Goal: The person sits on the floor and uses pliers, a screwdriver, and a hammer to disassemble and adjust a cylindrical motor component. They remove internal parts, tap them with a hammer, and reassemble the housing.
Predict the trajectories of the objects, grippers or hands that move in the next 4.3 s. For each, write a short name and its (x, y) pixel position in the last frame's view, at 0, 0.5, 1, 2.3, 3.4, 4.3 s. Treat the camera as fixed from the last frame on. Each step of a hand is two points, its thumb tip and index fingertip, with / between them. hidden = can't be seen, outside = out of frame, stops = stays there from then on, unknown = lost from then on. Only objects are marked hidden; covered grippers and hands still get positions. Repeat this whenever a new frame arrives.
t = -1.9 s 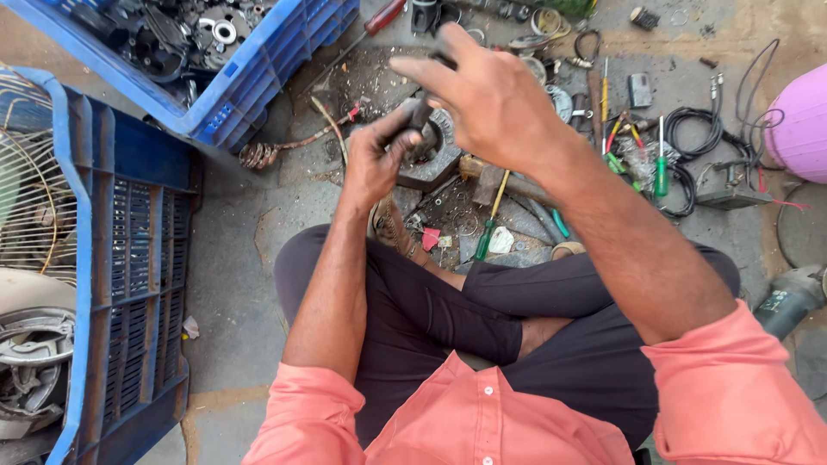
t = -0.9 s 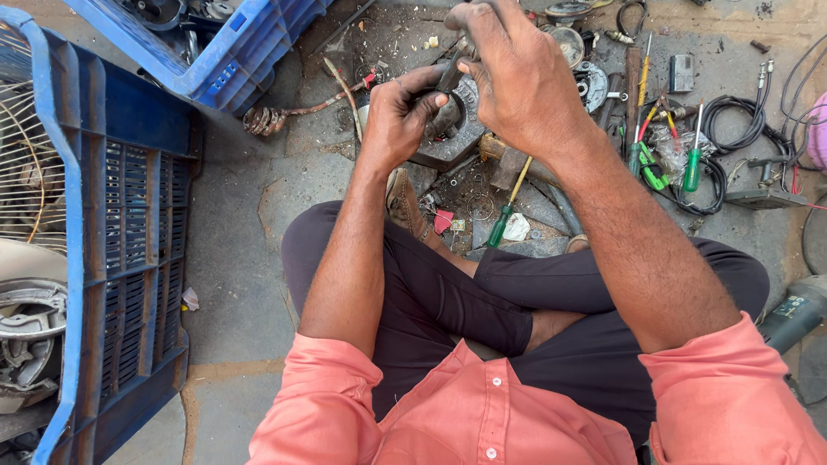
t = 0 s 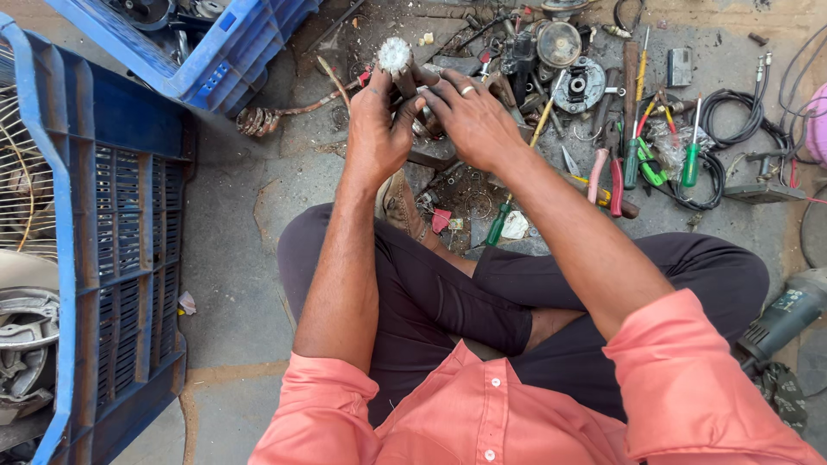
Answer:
steel chisel with mushroomed head: (402, 75) (404, 66) (407, 58) (402, 60) (402, 48) (417, 48)
wooden-handled hammer: (569, 183) (569, 183) (569, 183) (569, 183) (541, 169) hidden
long yellow-shaft screwdriver with green handle: (531, 145) (531, 145) (531, 145) (627, 110) (638, 109) (638, 109)
left hand: (418, 98)/(411, 69) (420, 86)/(413, 56) (423, 78)/(423, 46) (423, 69)/(420, 46) (423, 60)/(414, 37) (436, 67)/(425, 55)
right hand: (466, 122)/(430, 87) (446, 134)/(426, 85) (440, 130)/(421, 88) (616, 121)/(639, 117) (558, 199)/(566, 167) (533, 208)/(560, 153)

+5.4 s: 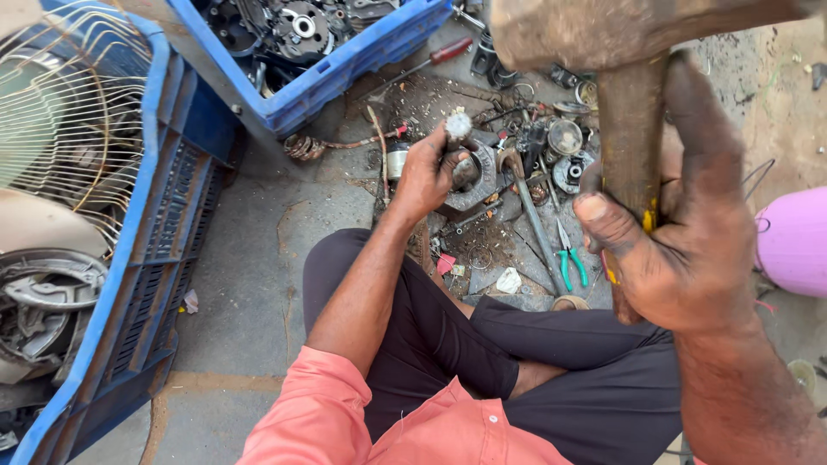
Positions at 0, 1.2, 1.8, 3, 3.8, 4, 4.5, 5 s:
steel chisel with mushroomed head: (456, 137) (421, 140) (373, 84) (392, 127) (430, 165) (437, 174) (435, 139) (366, 38)
wooden-handled hammer: (631, 129) (566, 169) (548, 241) (533, 244) stops
dark cylindrical motor housing: (463, 169) (463, 169) (463, 169) (401, 61) (571, 227) outside hidden hidden
left hand: (463, 152)/(466, 132) (448, 146)/(445, 133) (395, 97)/(380, 81) (409, 127)/(396, 128) (439, 139)/(417, 136) (446, 142)/(422, 136) (445, 107)/(426, 104) (388, 49)/(361, 34)
right hand: (583, 206)/(668, 89) (548, 224)/(575, 108) (535, 245)/(538, 243) (400, 84)/(410, 40) (568, 247)/(575, 203) (741, 43)/(783, 5) (486, 186)/(499, 157) (405, 193)/(399, 179)

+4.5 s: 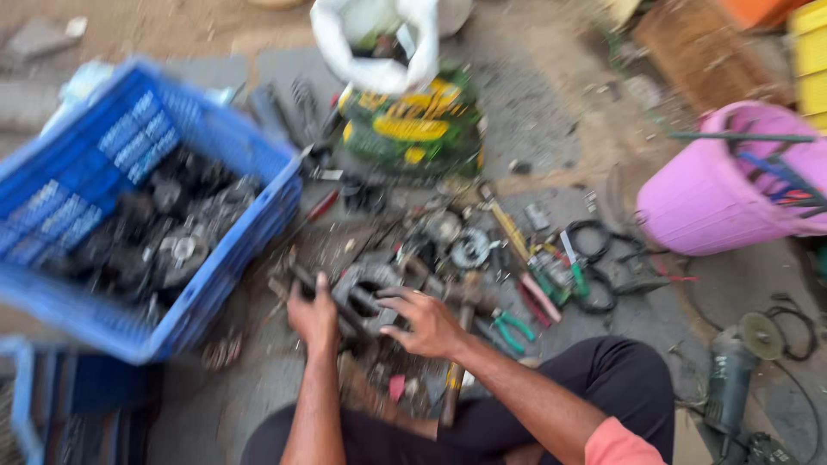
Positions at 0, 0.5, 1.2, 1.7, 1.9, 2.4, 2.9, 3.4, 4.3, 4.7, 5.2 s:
steel chisel with mushroomed head: (328, 304) (213, 282) (226, 277) (246, 270) (280, 267) (360, 303) (365, 307) (352, 324) stops
round metal motor end cap: hidden hidden hidden hidden (383, 343) (439, 332) (454, 338) (450, 335) (448, 333) (457, 342) (431, 336)
left hand: (323, 275)/(309, 277) (234, 283)/(209, 280) (245, 274)/(222, 268) (265, 270)/(243, 263) (297, 272)/(281, 262) (371, 293)/(358, 288) (388, 300)/(373, 278) (456, 375)/(450, 308) (455, 377)/(446, 307) (469, 381)/(456, 319) (451, 354)/(436, 308)
right hand: (384, 329)/(383, 298) (325, 362)/(315, 353) (348, 348)/(340, 342) (372, 352)/(356, 348) (389, 339)/(388, 325) (457, 332)/(451, 324) (474, 340)/(468, 330) (473, 333)/(464, 329) (469, 330)/(457, 330) (461, 335)/(447, 331) (466, 342)/(455, 348)

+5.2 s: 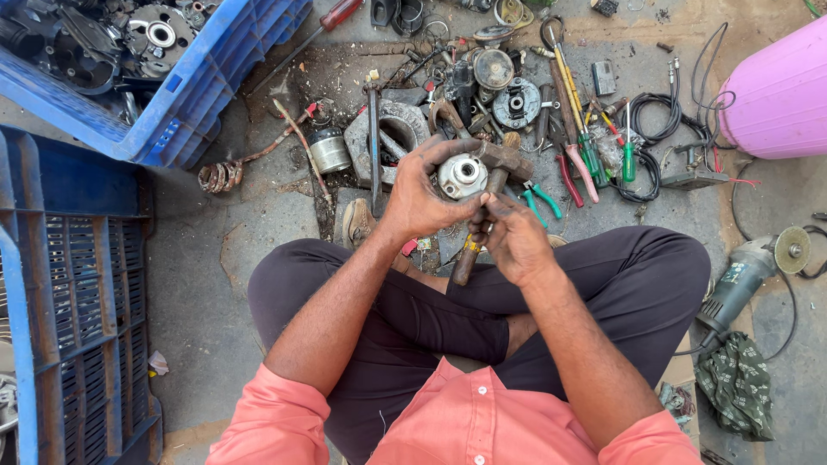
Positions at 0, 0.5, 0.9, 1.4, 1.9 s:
steel chisel with mushroomed head: (375, 146) (375, 146) (375, 146) (371, 113) (369, 55)
round metal motor end cap: (463, 177) (449, 176) (428, 138) (407, 127) (412, 125)
left hand: (483, 200)/(475, 146) (469, 210)/(451, 158) (382, 119)/(352, 114) (381, 135)/(360, 126) (357, 76)/(352, 76)
right hand: (493, 196)/(479, 200) (477, 189)/(456, 165) (428, 143)/(424, 124) (415, 132)/(410, 114) (413, 132)/(410, 109)

